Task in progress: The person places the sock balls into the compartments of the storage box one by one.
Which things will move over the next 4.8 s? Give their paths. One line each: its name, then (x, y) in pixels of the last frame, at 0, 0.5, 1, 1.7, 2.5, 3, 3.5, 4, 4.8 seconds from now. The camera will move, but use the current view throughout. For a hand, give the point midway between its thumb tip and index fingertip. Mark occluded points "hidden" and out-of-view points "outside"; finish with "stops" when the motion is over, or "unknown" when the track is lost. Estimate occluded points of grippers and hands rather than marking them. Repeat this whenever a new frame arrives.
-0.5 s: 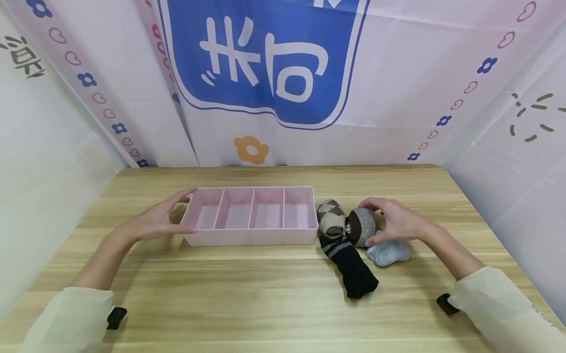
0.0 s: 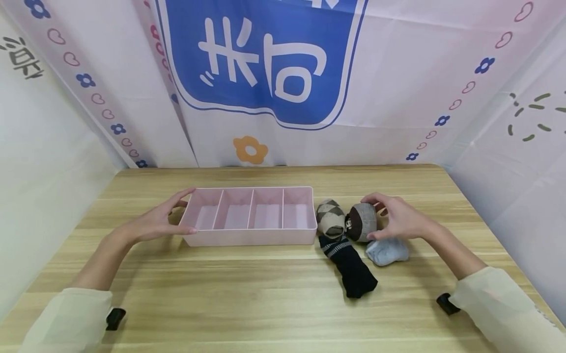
gray and brown sock ball: (362, 223) (365, 215) (367, 201) (341, 190) (300, 190) (281, 190) (264, 192) (252, 194) (227, 197)
right hand: (356, 219) (360, 212) (363, 200) (339, 188) (298, 187) (278, 188) (261, 188) (249, 190) (224, 194)

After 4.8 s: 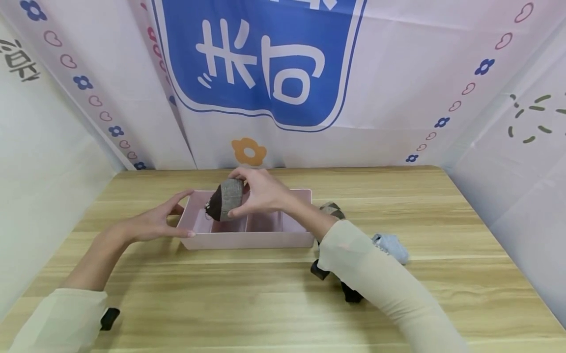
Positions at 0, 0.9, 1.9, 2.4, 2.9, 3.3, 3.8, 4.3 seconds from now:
gray and brown sock ball: (225, 200) (204, 203) (199, 211) (200, 215) stops
right hand: (222, 196) (201, 199) (195, 207) (196, 211) (196, 212) (196, 213) (222, 206) (254, 190)

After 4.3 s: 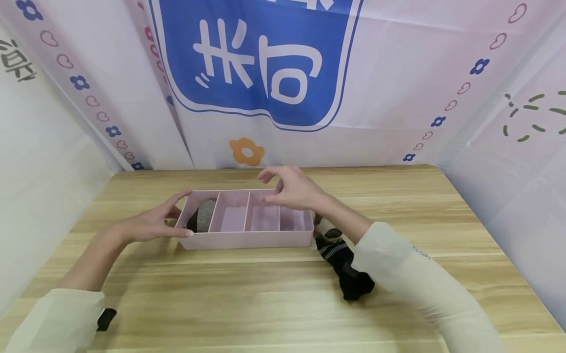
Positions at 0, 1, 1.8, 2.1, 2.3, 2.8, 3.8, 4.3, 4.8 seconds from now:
light blue sock ball: (383, 250) (383, 250) (383, 250) (383, 250) (383, 250) (383, 250) (374, 242) (371, 229) (366, 216)
right hand: (253, 190) (305, 192) (336, 207) (350, 220) (356, 226) (369, 245) (364, 242) (363, 225) (357, 213)

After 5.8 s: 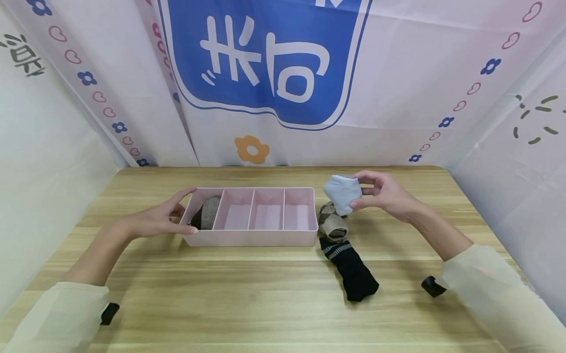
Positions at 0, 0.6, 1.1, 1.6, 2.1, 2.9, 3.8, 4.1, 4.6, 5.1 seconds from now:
light blue sock ball: (343, 193) (323, 188) (309, 186) (294, 183) (279, 185) (258, 192) (240, 199) (235, 202) (232, 207) (231, 213)
right hand: (342, 194) (321, 187) (308, 185) (292, 184) (275, 184) (253, 187) (233, 192) (228, 197) (226, 205) (230, 214)

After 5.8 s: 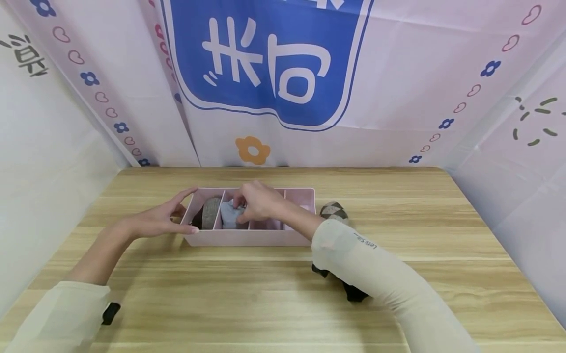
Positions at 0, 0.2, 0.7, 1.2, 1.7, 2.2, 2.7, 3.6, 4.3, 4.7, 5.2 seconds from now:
black striped folded socks: (354, 291) (354, 291) (354, 291) (354, 291) (354, 291) (354, 291) (354, 291) (354, 291) (349, 268) (350, 268) (353, 262)
right hand: (229, 215) (229, 213) (249, 198) (287, 193) (307, 200) (326, 219) (342, 246) (341, 264) (343, 265) (344, 262) (346, 257)

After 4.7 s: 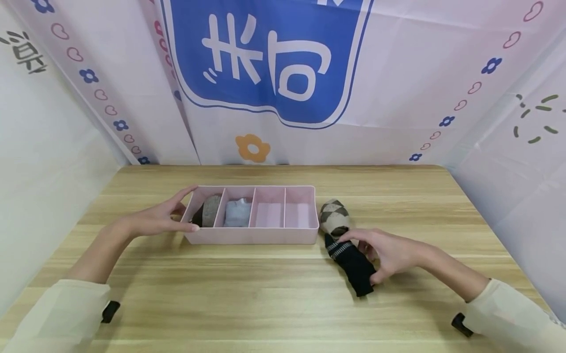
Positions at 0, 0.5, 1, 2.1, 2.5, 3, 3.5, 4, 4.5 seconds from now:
black striped folded socks: (352, 265) (353, 260) (353, 250) (345, 212) (340, 207) (333, 202) (325, 199) (312, 197) (299, 196)
right hand: (345, 260) (346, 255) (347, 244) (341, 212) (335, 206) (329, 201) (320, 198) (307, 195) (293, 194)

